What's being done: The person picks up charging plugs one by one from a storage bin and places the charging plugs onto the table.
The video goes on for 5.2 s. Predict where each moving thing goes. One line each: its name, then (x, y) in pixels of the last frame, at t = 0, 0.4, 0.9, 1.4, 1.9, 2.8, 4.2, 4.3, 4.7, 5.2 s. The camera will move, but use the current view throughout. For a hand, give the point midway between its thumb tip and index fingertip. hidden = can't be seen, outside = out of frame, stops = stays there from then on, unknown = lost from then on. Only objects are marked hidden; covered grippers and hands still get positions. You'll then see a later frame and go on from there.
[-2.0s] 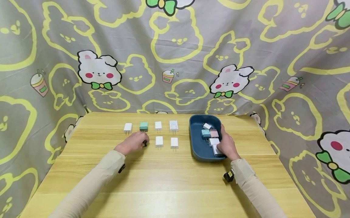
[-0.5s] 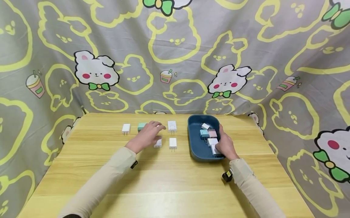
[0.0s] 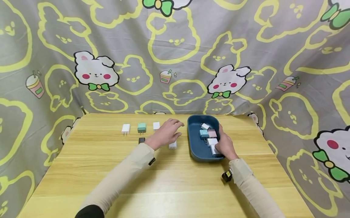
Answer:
left hand: (183, 130) (196, 129) (206, 129) (207, 132) (208, 134) (207, 139) stops

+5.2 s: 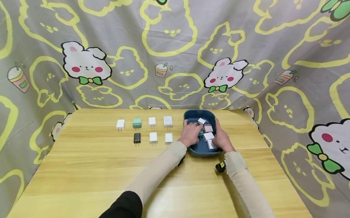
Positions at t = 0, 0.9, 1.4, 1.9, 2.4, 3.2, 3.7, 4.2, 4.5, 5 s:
teal blue charging plug: (201, 133) (201, 132) (197, 130) (195, 130) (187, 130) (172, 133) (163, 134) (154, 134) (149, 135) (140, 135)
left hand: (201, 134) (202, 134) (200, 132) (198, 131) (189, 132) (173, 134) (164, 135) (156, 135) (150, 136) (140, 137)

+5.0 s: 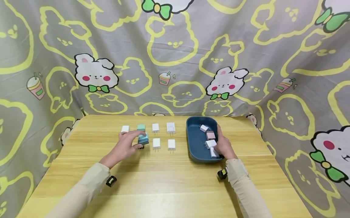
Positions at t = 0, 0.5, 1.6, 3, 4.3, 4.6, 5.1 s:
teal blue charging plug: (143, 139) (134, 139) (123, 144) stops
left hand: (144, 141) (134, 142) (121, 148) (120, 149) (164, 139) (181, 139) (202, 138)

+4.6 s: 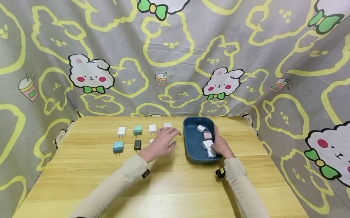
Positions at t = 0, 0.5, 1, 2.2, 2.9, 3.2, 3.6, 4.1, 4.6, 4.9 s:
left hand: (179, 139) (199, 139) (209, 141) (210, 146) (209, 147) (207, 146) stops

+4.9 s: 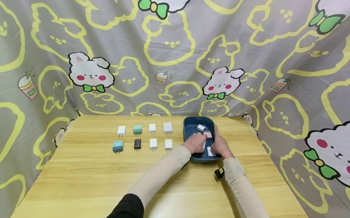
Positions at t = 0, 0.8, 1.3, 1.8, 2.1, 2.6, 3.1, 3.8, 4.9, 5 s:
white charging plug: (203, 145) (206, 143) (208, 140) (206, 139) (205, 137) (207, 134) (203, 134) (191, 136) (180, 148) (179, 149)
left hand: (205, 146) (209, 143) (211, 139) (210, 138) (209, 137) (211, 135) (208, 136) (196, 139) (183, 152) (182, 153)

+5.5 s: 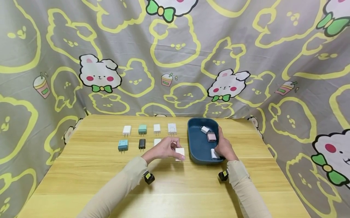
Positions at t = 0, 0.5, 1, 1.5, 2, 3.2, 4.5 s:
white charging plug: (180, 153) (177, 158) (174, 164) (172, 163) (172, 162) (172, 161) hidden
left hand: (181, 156) (178, 158) (177, 162) (175, 161) (174, 159) (172, 153) (213, 147)

